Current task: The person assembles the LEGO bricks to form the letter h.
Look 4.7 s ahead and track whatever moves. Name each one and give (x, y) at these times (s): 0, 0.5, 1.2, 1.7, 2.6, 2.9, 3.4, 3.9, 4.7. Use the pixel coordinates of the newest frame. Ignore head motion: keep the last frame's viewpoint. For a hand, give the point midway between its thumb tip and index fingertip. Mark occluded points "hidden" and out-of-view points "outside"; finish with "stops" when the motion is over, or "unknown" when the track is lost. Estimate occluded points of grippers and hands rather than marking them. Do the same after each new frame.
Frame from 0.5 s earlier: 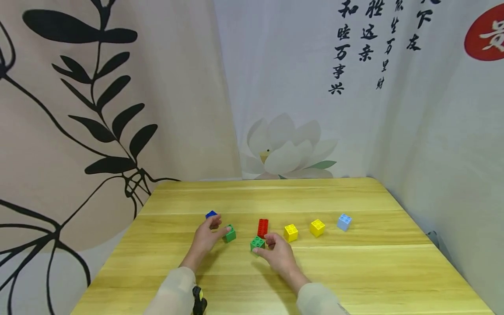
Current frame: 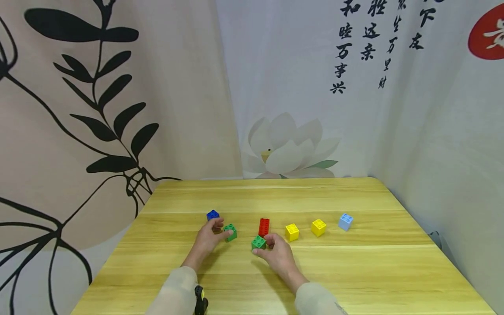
green square LEGO brick: (230, 233) (230, 232) (230, 232) (230, 232) (246, 233) (250, 233) (254, 234) stops
left hand: (223, 225) (224, 228) (224, 231) (223, 229) (240, 230) (244, 230) (248, 233) stops

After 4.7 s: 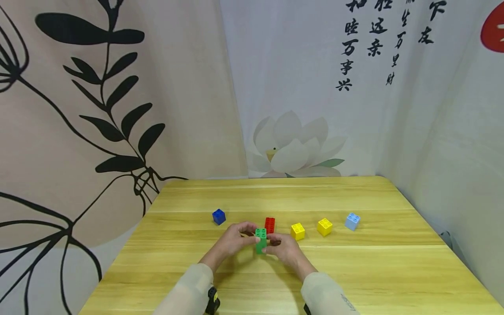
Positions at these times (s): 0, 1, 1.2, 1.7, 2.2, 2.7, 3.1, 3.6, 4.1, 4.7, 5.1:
left hand: (255, 233) (256, 233) (255, 233) (255, 233) (253, 231) (251, 229) (249, 225) (247, 213) (257, 203) (287, 206) (296, 215)
right hand: (259, 243) (258, 243) (258, 243) (258, 243) (259, 243) (262, 242) (263, 238) (278, 225) (310, 212) (326, 221) (326, 225)

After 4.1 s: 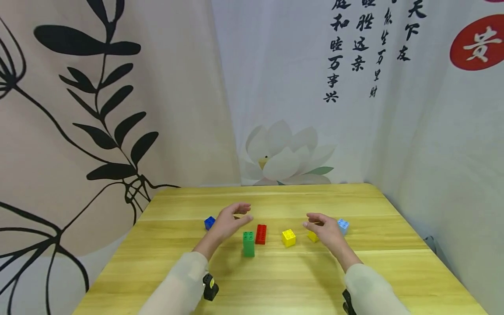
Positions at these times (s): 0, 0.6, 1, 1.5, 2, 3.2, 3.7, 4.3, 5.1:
yellow square LEGO brick: (312, 236) (312, 236) (312, 236) (314, 232) (315, 231) (314, 233) (305, 237) (295, 245) (291, 250)
left hand: (248, 210) (278, 213) (286, 221) (284, 228) (282, 232) (284, 236) (283, 230) (283, 228) (283, 233)
right hand: (300, 218) (316, 227) (316, 231) (314, 232) (313, 232) (313, 234) (305, 236) (293, 242) (289, 245)

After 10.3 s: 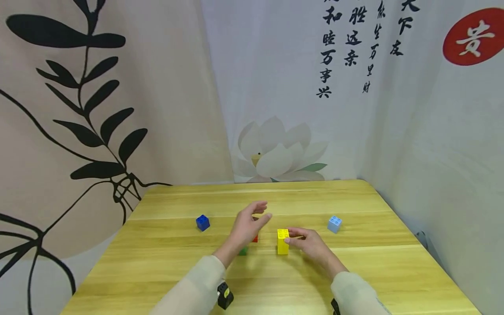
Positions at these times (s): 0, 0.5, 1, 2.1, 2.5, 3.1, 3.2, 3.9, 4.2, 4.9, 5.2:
yellow square LEGO brick: (283, 236) (283, 236) (283, 236) (283, 236) (283, 236) (284, 236) (283, 236) (283, 236) (283, 236) (276, 236) (271, 236)
yellow square LEGO brick: (283, 249) (283, 249) (283, 249) (282, 249) (282, 249) (283, 249) (283, 249) (283, 249) (283, 249) (275, 249) (271, 248)
long red LEGO brick: (255, 238) (255, 238) (255, 238) (249, 227) (247, 227) (250, 228) (249, 228) (250, 230) (250, 228) (236, 213) (233, 214)
left hand: (264, 208) (231, 207) (242, 216) (241, 219) (239, 221) (240, 222) (240, 222) (238, 226) (238, 227) (231, 213) (230, 214)
right hand: (281, 234) (280, 234) (282, 234) (281, 234) (281, 234) (281, 235) (281, 234) (281, 234) (281, 234) (273, 234) (269, 234)

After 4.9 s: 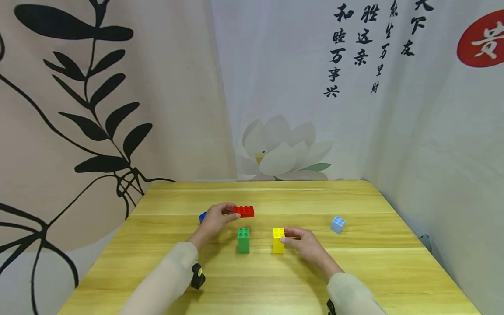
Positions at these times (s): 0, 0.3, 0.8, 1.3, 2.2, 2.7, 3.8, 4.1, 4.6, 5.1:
yellow square LEGO brick: (279, 235) (274, 235) (267, 235) (262, 235) (262, 236) (261, 237) (261, 237) (261, 237) stops
yellow square LEGO brick: (278, 248) (274, 247) (267, 248) (261, 248) stops
long red LEGO brick: (243, 212) (243, 212) (246, 218) (249, 224) (250, 228) stops
left hand: (234, 210) (233, 212) (236, 218) (238, 223) (240, 227) stops
right hand: (277, 233) (273, 232) (264, 232) (258, 233) (257, 233) (257, 234) (256, 234) (256, 234) (256, 234) (251, 227)

